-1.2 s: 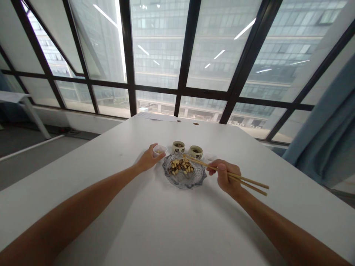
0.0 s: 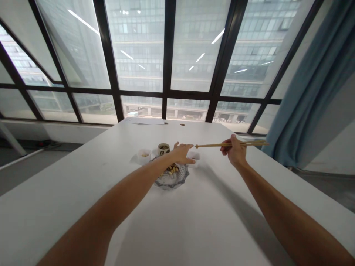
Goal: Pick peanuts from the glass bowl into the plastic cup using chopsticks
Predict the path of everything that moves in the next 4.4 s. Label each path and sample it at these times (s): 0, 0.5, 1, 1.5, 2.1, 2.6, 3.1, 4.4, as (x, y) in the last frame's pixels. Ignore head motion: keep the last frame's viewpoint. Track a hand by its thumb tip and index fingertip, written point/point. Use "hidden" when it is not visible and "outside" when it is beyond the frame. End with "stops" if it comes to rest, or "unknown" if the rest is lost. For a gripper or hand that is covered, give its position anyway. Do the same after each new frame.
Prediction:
pair of wooden chopsticks: (230, 145) (229, 145) (216, 148) (200, 160) (202, 155) (206, 162) (210, 163) (195, 152)
left hand: (195, 163)/(194, 147) (193, 164)/(197, 146) (177, 152)/(176, 143) (147, 153)/(143, 146) (150, 158)/(143, 148) stops
right hand: (232, 133)/(224, 143) (227, 135)/(220, 146) (212, 137)/(205, 149) (191, 154)/(190, 163) (205, 143)/(197, 154) (196, 154)/(193, 161) (198, 156)/(194, 162) (189, 143)/(187, 154)

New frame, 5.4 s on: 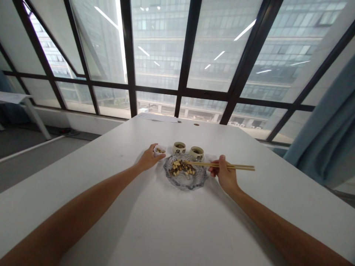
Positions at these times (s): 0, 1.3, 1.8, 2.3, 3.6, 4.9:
pair of wooden chopsticks: (219, 166) (215, 167) (220, 173) (224, 156) (210, 158) (209, 164)
left hand: (164, 154)/(158, 144) (164, 154)/(158, 144) (164, 155)/(158, 145) (178, 149)/(175, 136) (166, 145)/(163, 140) (162, 151)/(158, 145)
right hand: (222, 156)/(212, 163) (222, 157)/(211, 165) (218, 165)/(208, 170) (226, 145)/(215, 152) (203, 149)/(200, 158) (198, 157)/(200, 166)

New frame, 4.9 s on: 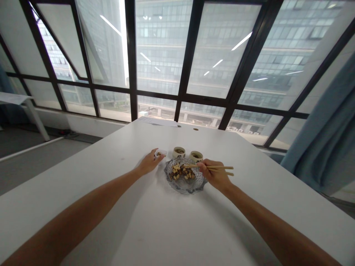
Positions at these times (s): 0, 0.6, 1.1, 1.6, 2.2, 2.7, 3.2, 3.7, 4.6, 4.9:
pair of wooden chopsticks: (209, 168) (205, 167) (220, 173) (220, 175) (217, 194) (220, 184) (229, 170) (203, 150) (206, 167) (205, 168)
left hand: (163, 155)/(158, 149) (163, 155)/(158, 149) (163, 155)/(158, 149) (162, 155)/(157, 149) (164, 158)/(159, 148) (163, 156)/(157, 151) (181, 153)/(179, 141) (181, 156)/(181, 142) (158, 150)/(158, 148) (155, 150)/(156, 149)
right hand: (198, 162)/(200, 171) (193, 164)/(199, 172) (222, 162)/(213, 171) (224, 164)/(214, 172) (208, 188)/(200, 188) (214, 175)/(206, 180) (223, 159)/(216, 165) (196, 145)/(196, 152) (196, 161)/(196, 170) (194, 162)/(196, 171)

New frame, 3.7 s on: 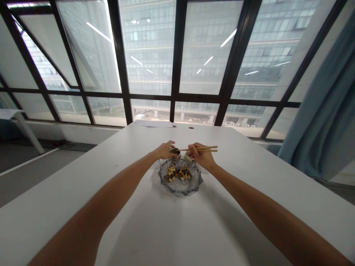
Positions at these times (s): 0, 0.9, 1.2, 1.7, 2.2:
pair of wooden chopsticks: (197, 149) (201, 166) (200, 167) (197, 172) (201, 168)
left hand: (176, 157)/(175, 143) (152, 153)/(153, 151) (149, 153)/(151, 153) stops
right hand: (189, 144)/(190, 151) (190, 161)/(191, 170) (188, 162)/(191, 171) (184, 166)/(191, 177) (190, 161)/(193, 172)

